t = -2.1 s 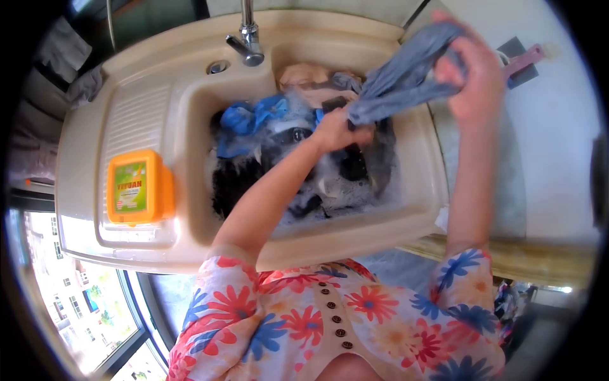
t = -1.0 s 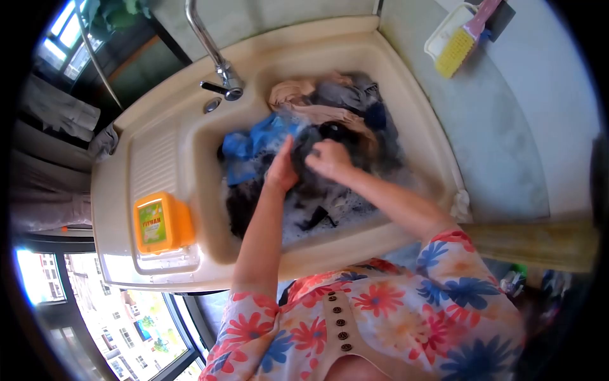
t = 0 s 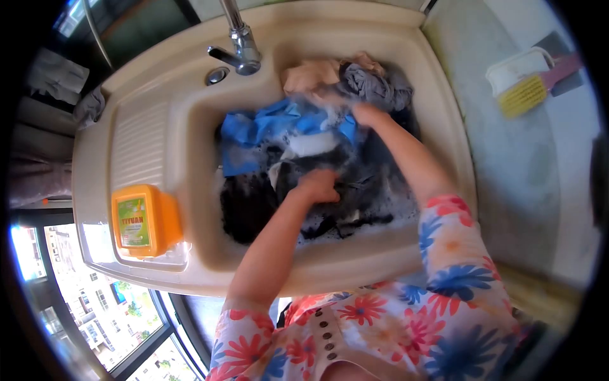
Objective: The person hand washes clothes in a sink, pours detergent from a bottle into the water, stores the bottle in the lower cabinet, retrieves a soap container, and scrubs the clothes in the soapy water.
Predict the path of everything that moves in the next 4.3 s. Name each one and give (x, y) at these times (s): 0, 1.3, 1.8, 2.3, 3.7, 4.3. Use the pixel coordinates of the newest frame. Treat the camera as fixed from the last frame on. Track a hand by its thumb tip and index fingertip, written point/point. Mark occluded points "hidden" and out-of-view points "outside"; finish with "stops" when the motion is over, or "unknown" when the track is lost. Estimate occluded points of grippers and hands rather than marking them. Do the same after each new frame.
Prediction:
grey garment: (343, 170) (341, 169) (349, 161) (338, 170) (356, 166) (362, 152)
left hand: (334, 199)/(336, 178) (327, 144)/(342, 154) (331, 140)/(341, 143) (327, 138)/(341, 150) (336, 146)/(338, 145) (328, 146)/(315, 138)
right hand: (355, 115)/(353, 113) (377, 156)/(380, 149) (373, 136)/(374, 136) (328, 179)/(334, 169) (382, 152)/(382, 150) (387, 120)/(388, 126)

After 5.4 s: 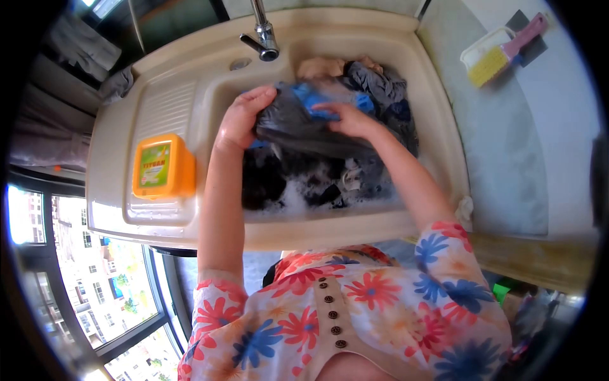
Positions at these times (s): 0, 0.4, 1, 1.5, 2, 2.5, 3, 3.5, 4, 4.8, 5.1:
grey garment: (300, 129) (318, 119) (370, 114) (340, 119) (330, 147) (333, 135) (354, 131) (336, 145) (353, 134) (333, 133) (337, 130)
left hand: (270, 90)/(280, 90) (227, 86)/(237, 82) (323, 141)/(320, 125) (281, 102)/(299, 87) (320, 125)/(328, 124) (310, 93)/(322, 98) (328, 131)/(320, 120) (317, 117)/(327, 117) (321, 127)/(320, 111) (318, 99)/(325, 105) (329, 118)/(338, 106)
right hand: (327, 123)/(318, 111) (399, 80)/(402, 82) (388, 82)/(391, 86) (397, 112)/(380, 100) (316, 108)/(325, 111) (334, 122)/(329, 132) (375, 113)/(365, 101) (309, 97)/(318, 104) (388, 101)/(392, 106) (348, 120)/(350, 103) (348, 107)/(350, 104)

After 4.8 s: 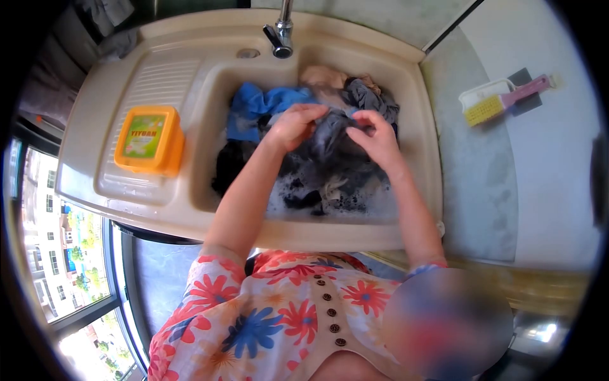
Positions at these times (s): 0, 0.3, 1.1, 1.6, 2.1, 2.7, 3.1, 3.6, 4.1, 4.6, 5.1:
grey garment: (330, 141) (337, 139) (401, 90) (311, 142) (328, 135) (327, 147) (358, 130) (344, 142) (332, 160) (310, 145) (324, 151)
left hand: (324, 107)/(328, 113) (334, 127)/(343, 118) (286, 99)/(299, 103) (269, 115)/(270, 113) (263, 110)/(261, 111) (287, 148)/(278, 136) (261, 122)/(253, 123) (267, 136)/(262, 122) (245, 101)/(255, 101) (259, 121)/(266, 113) (294, 123)/(303, 125)
right hand: (348, 132)/(352, 117) (351, 120)/(352, 118) (537, 26)/(528, 19) (357, 154)/(359, 142) (402, 107)/(397, 111) (366, 157)/(370, 150) (502, 80)/(501, 76) (445, 109)/(447, 102) (415, 149)/(412, 141) (368, 171)/(367, 164) (288, 134)/(290, 136)

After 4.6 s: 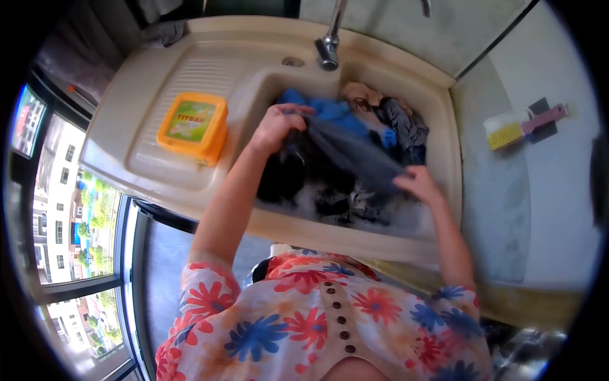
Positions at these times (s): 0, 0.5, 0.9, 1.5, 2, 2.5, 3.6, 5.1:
grey garment: (347, 154) (360, 157) (360, 162) (433, 103) (365, 166) (363, 162) (378, 121) (251, 154)
left hand: (305, 125)/(311, 119) (333, 133)/(340, 135) (346, 136)/(349, 141) (396, 64)/(403, 70) (335, 151)/(334, 151) (351, 139)/(358, 144) (293, 96)/(296, 97) (201, 168)/(176, 152)
right hand: (396, 185)/(395, 179) (329, 141)/(330, 143) (352, 128)/(354, 135) (360, 161)/(353, 151) (379, 176)/(377, 168) (357, 144)/(358, 146) (420, 100)/(417, 104) (174, 148)/(171, 131)

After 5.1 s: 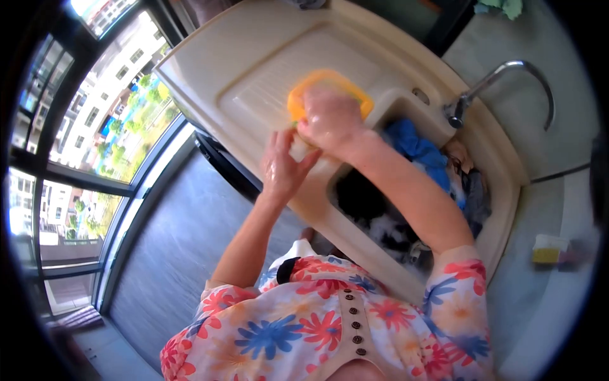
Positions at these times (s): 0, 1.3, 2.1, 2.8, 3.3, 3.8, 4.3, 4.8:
orange soap container with hinged lid: (328, 107) (333, 64) (359, 80) (359, 84) (365, 80) (358, 81) (361, 80) (351, 67)
left hand: (322, 157)/(299, 125) (330, 108)/(301, 69) (327, 84)/(327, 71) (337, 72)/(338, 59) (343, 68)/(343, 60) (332, 68)/(333, 65) (334, 67)/(334, 65) (331, 52)/(326, 49)
right hand: (305, 122)/(310, 103) (349, 77)/(372, 39) (349, 61)/(367, 42) (345, 83)/(345, 58) (347, 82)/(342, 57) (368, 34)/(364, 26) (420, 46)/(424, 37) (462, 203)/(464, 199)

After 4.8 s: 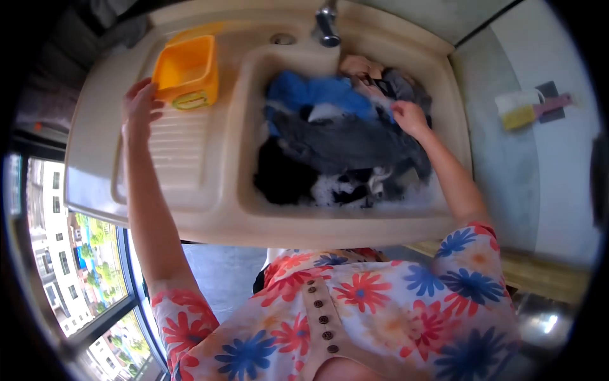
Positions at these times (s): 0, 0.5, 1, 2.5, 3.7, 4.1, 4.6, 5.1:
grey garment: (343, 143) (370, 143) (352, 136) (334, 138) (333, 138) (392, 141) (385, 147) (379, 147)
left hand: (154, 83)/(153, 80) (355, 153)/(350, 123) (315, 134)/(311, 127) (309, 134)/(308, 123) (304, 139)/(312, 126) (366, 157)/(359, 142) (344, 115)/(354, 119) (368, 115)/(370, 121)
right hand: (392, 112)/(393, 106) (406, 127)/(410, 127) (393, 101)/(400, 99) (302, 51)/(297, 48) (370, 141)/(371, 135) (410, 130)/(404, 125) (355, 136)/(353, 135) (370, 108)/(368, 118)

